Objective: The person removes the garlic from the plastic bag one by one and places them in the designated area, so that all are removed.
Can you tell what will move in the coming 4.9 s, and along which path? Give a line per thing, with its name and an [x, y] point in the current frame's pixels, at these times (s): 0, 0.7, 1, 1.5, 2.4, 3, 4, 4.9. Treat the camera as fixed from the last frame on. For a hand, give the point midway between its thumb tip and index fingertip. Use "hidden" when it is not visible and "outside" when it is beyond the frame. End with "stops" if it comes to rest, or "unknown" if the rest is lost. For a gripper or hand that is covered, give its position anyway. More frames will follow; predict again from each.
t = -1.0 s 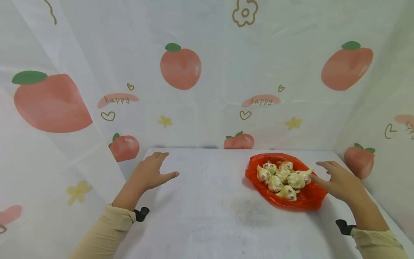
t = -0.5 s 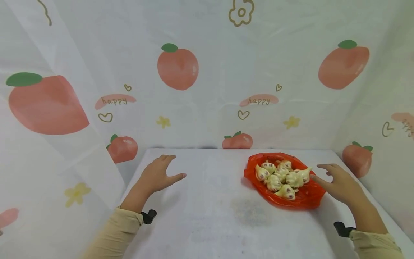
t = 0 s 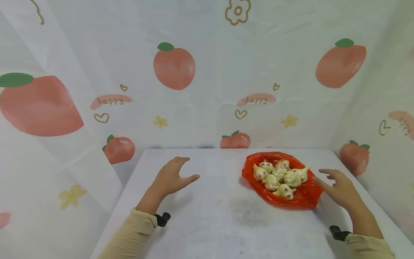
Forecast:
white garlic bulb: [260, 173] [260, 173] [260, 173] [260, 173] [261, 172] [261, 173] [261, 173] [264, 166]
left hand: [191, 169] [218, 172] [227, 172] [246, 172] [265, 172] [263, 172] [260, 174] [262, 167]

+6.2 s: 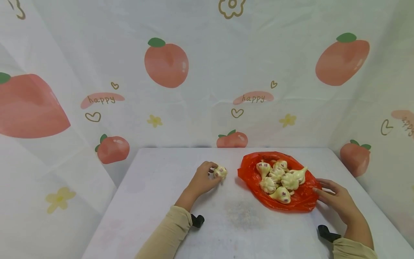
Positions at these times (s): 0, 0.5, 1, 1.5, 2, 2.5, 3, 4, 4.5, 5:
left hand: [218, 174] [216, 174] [215, 172] [218, 167] [230, 165] [239, 166] [250, 172] [267, 180] [274, 185] [273, 186]

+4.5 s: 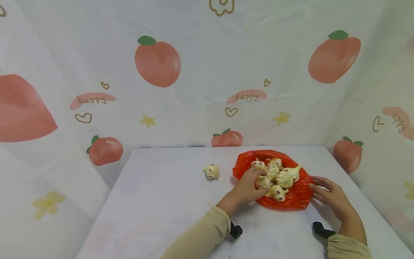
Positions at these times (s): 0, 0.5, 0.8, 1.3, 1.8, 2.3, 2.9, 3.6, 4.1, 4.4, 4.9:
white garlic bulb: [264, 183] [264, 183] [264, 183] [263, 182] [257, 175] [237, 168] [207, 166] [192, 168] [192, 171] stops
left hand: [268, 184] [268, 184] [266, 184] [266, 182] [260, 177] [236, 168] [206, 165] [191, 168] stops

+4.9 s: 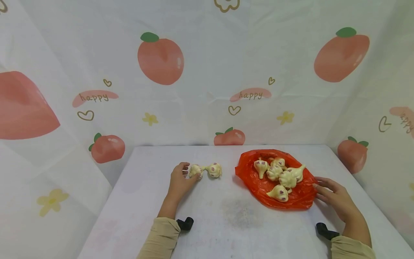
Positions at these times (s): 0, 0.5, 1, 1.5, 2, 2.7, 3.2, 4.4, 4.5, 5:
left hand: [192, 170] [193, 168] [205, 164] [234, 170] [263, 182] [281, 191] [283, 195] [285, 198] [285, 198] [284, 192]

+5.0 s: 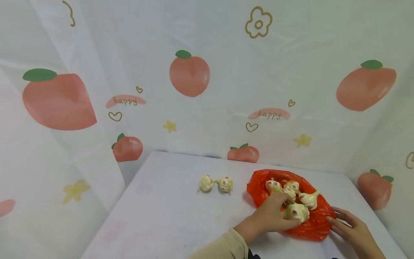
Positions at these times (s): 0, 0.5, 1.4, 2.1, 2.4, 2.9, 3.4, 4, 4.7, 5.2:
white garlic bulb: [295, 212] [265, 193] [202, 170] [192, 174] [192, 178] [193, 181] stops
left hand: [297, 216] [266, 195] [200, 171] [191, 175] [191, 177] [190, 177] [206, 168] [245, 162] [277, 166] [280, 182]

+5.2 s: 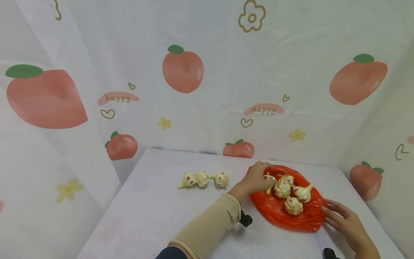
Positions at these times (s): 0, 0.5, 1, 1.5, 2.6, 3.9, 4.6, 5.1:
white garlic bulb: [269, 181] [269, 182] [269, 183] [269, 183] [226, 159] [173, 175] stops
left hand: [275, 177] [272, 183] [270, 184] [269, 183] [223, 160] [167, 176] [167, 179] [174, 173]

